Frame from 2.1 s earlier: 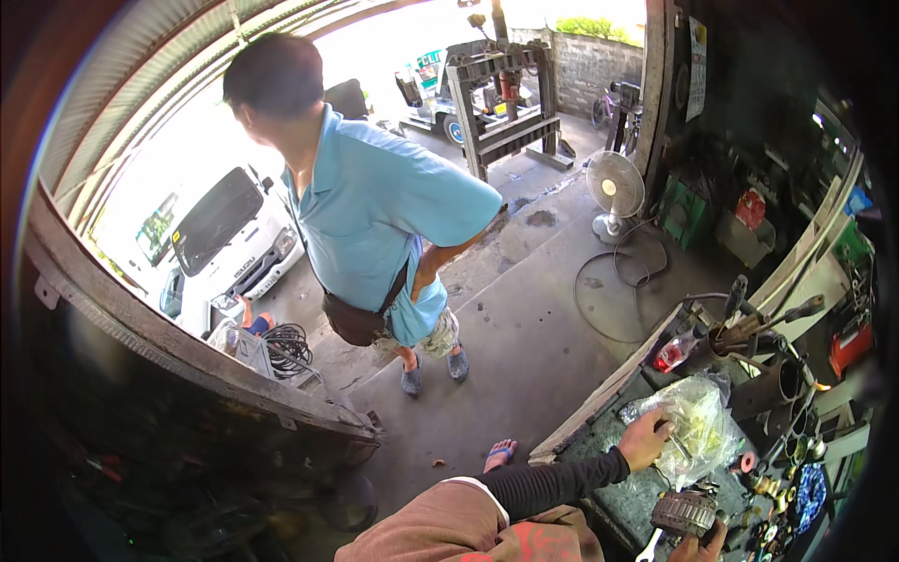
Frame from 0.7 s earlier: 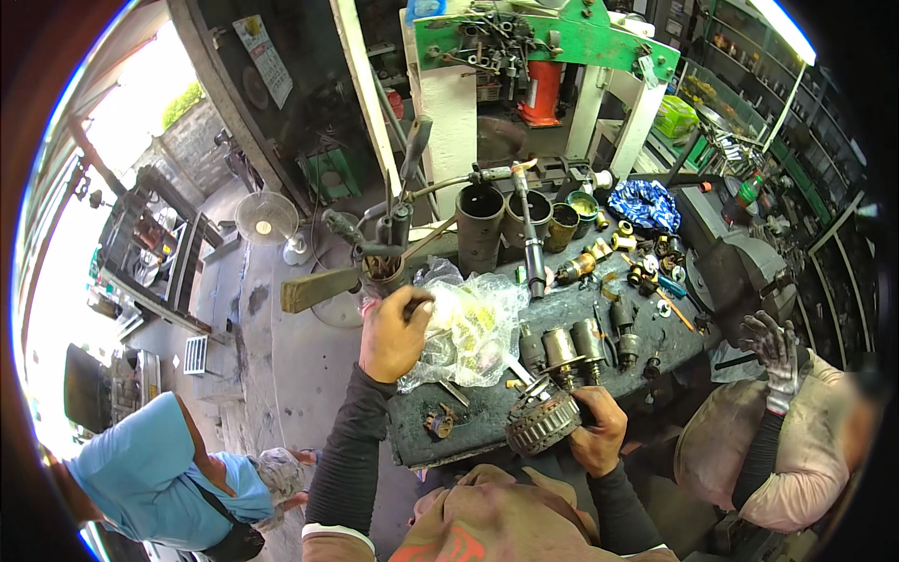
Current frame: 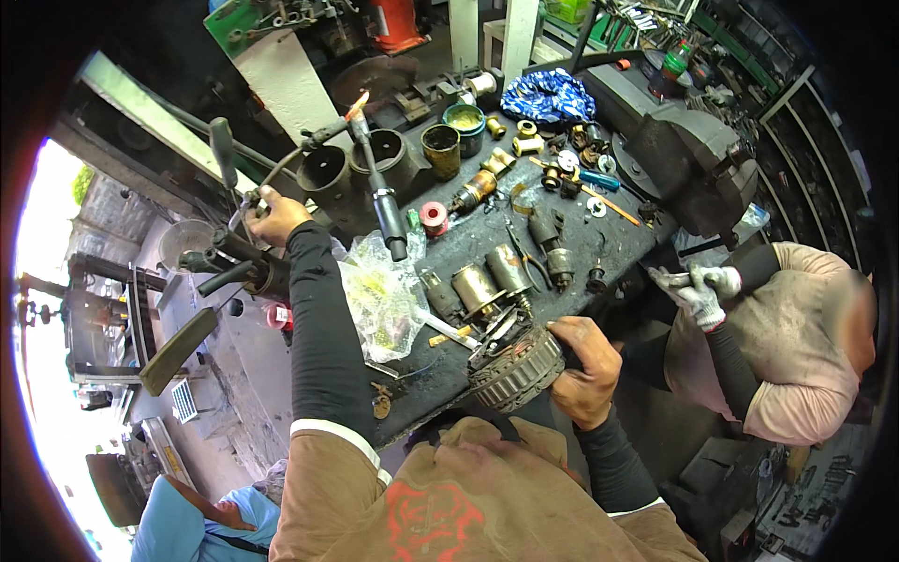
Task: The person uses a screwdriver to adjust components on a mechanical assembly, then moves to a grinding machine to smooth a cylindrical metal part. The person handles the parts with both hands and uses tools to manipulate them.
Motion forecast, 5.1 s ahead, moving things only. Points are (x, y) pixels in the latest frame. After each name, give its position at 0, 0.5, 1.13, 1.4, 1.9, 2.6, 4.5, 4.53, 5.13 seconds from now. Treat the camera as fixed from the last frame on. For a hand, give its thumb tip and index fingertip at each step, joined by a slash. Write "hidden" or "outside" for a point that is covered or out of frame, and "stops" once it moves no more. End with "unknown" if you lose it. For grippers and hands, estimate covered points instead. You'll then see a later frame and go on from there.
alternator stator ring with rectifier: (515, 365) (531, 372) (552, 381) (571, 380) (582, 370) (564, 427) (788, 430) (794, 426) (823, 310)
left hand: (265, 185)/(254, 206) (258, 191)/(243, 202) (248, 194)/(246, 196) (263, 212)/(257, 208) (293, 409)/(290, 401) (344, 392)/(346, 384) (789, 458)/(784, 407) (794, 452)/(790, 402) (827, 328)/(820, 291)
right hand: (547, 358)/(553, 325) (556, 356)/(573, 324) (574, 367)/(594, 331) (591, 368)/(613, 336) (596, 362)/(613, 329) (582, 425)/(601, 399) (763, 440)/(765, 429) (769, 436)/(771, 426) (831, 315)/(824, 311)

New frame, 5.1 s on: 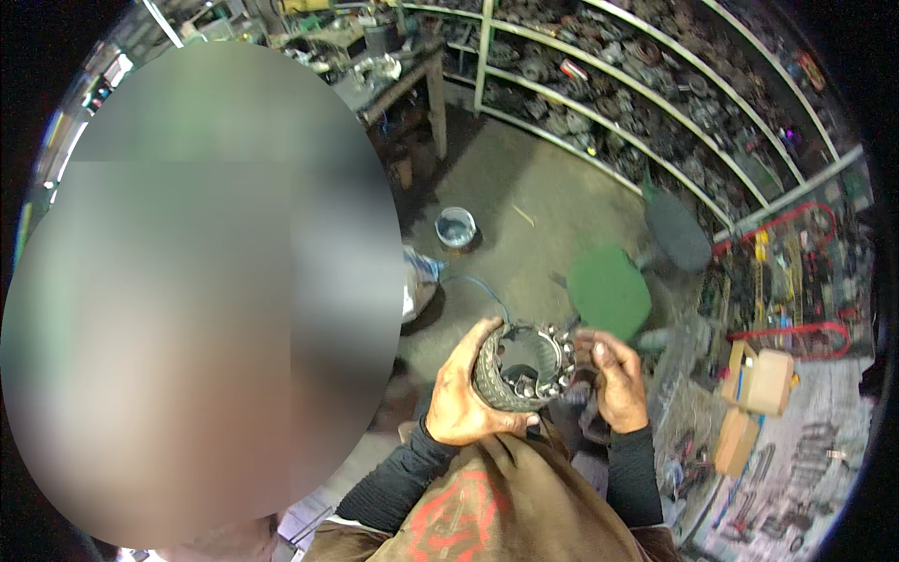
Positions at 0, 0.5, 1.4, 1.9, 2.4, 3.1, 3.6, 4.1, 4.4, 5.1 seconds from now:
alternator stator ring with rectifier: (524, 367) (500, 190) (357, 107) (351, 98) (357, 100) (353, 104) (353, 94) stops
left hand: (531, 421)/(495, 325) (531, 202)/(464, 157) (381, 94)/(341, 116) (374, 88)/(334, 106) (378, 96)/(336, 101) (349, 114)/(338, 115) (342, 98)/(338, 98) (339, 98)/(338, 99) (341, 107)/(336, 110) (497, 251)/(495, 264)
right hand: (598, 345)/(580, 335) (538, 179)/(523, 185) (407, 72)/(403, 72) (377, 77)/(372, 72) (390, 72)/(384, 64) (388, 85)/(380, 83) (390, 84)/(384, 84) (393, 90)/(388, 90) (388, 78)/(380, 77) (314, 57)/(309, 62)

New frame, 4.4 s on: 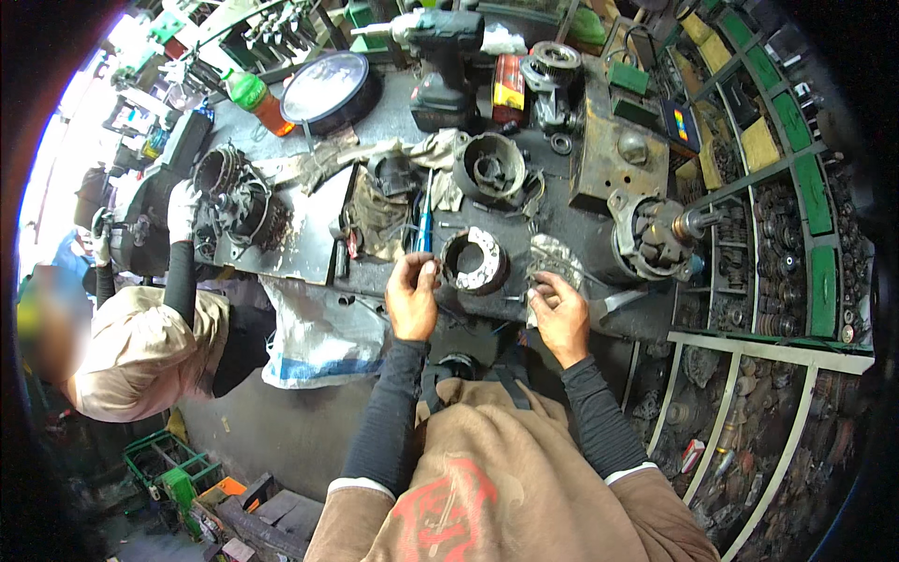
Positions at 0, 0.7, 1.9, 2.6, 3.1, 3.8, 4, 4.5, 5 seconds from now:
cylindrical metal alternator housing: (492, 169) (499, 146) (207, 484) (142, 445) (125, 376) (107, 294) (106, 265) (105, 193) (116, 148)
left hand: (431, 265)/(429, 256) (363, 474)/(356, 472) (223, 489)/(213, 490) (156, 450)/(142, 454) (124, 385)/(129, 379) (102, 297)/(109, 296) (101, 266)/(109, 266) (98, 198)/(109, 190) (110, 154)/(118, 147)
right hand: (531, 297)/(536, 278) (517, 145)/(511, 139) (238, 491)/(216, 477) (157, 432)/(142, 418) (224, 394)/(232, 385) (113, 288)/(117, 289) (110, 266)/(113, 267) (110, 191)/(110, 194) (155, 161)/(157, 161)

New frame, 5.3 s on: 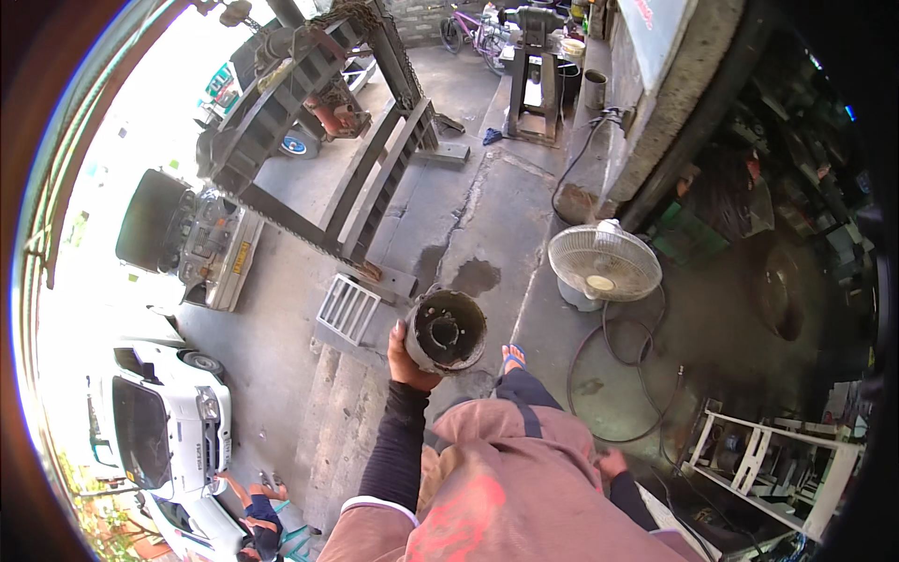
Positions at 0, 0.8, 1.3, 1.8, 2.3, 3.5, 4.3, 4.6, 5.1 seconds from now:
cylindrical metal alternator housing: (445, 330) (454, 120) (466, 55) (475, 41) (483, 42) (492, 35) stops
left hand: (392, 323)/(432, 305) (432, 110)/(453, 112) (449, 48)/(465, 49) (464, 35)/(474, 39) (471, 36)/(479, 42) (493, 24)/(483, 34) (483, 28)/(500, 33) (484, 26)/(498, 35) (487, 37)/(504, 37)
right hand: (591, 453)/(600, 444) (521, 183)/(527, 185) (516, 69)/(521, 71) (521, 58)/(530, 52) (496, 40)/(498, 50) (508, 38)/(501, 39) (498, 24)/(505, 29) stops

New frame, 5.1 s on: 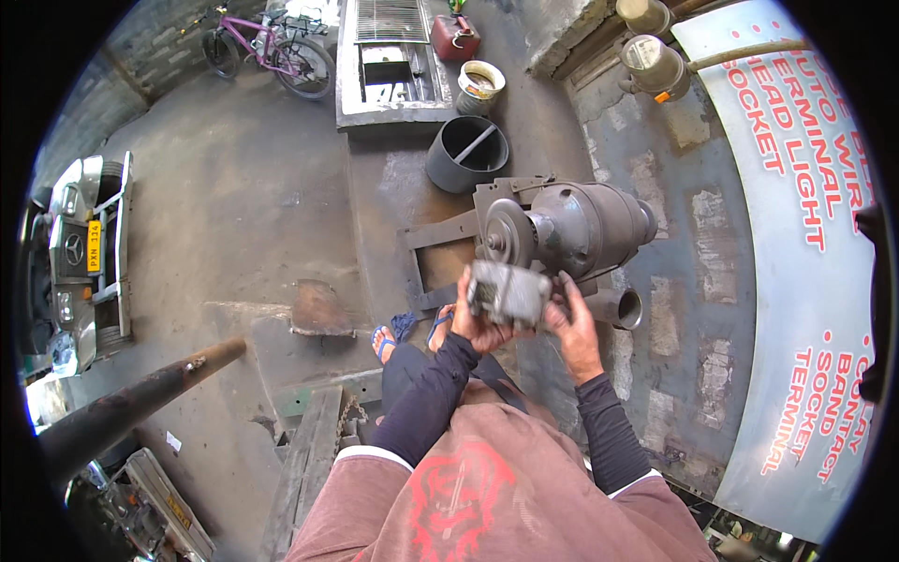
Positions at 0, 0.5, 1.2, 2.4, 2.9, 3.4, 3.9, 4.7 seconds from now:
cylindrical metal alternator housing: (508, 294) (481, 302) (492, 282) (492, 324) (491, 281) (485, 286) (501, 314) (487, 283)
left hand: (461, 268)/(517, 273) (475, 305)/(463, 286) (464, 260)/(486, 260) (450, 292)/(476, 294) (468, 265)/(477, 266) (457, 270)/(473, 273) (445, 295)/(481, 292) (513, 284)/(467, 264)
right hand: (551, 307)/(543, 285) (507, 315)/(509, 298) (529, 286)/(510, 286) (541, 325)/(503, 304) (524, 290)/(500, 278) (527, 288)/(511, 280) (534, 317)/(525, 305) (532, 283)/(503, 278)

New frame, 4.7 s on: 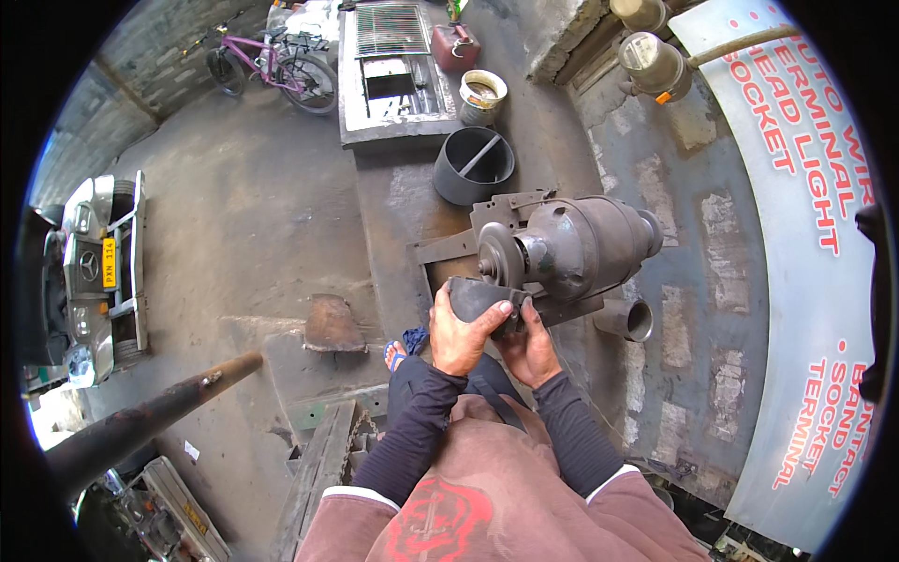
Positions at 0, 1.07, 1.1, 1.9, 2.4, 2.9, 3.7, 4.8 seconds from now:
cylindrical metal alternator housing: (486, 305) (481, 338) (480, 338) (500, 343) (508, 335) (503, 344) (498, 331) (508, 336)
left hand: (509, 307)/(465, 285) (487, 359)/(462, 310) (486, 359)/(460, 309) (484, 370)/(496, 316) (490, 339)/(492, 309) (481, 337)/(492, 317) (483, 330)/(477, 315) (495, 318)/(499, 328)
right hand: (532, 304)/(504, 299) (508, 354)/(493, 323) (504, 358)/(493, 323) (523, 343)/(513, 329) (520, 350)/(535, 312) (532, 336)/(525, 321) (517, 334)/(510, 313) (527, 351)/(532, 309)

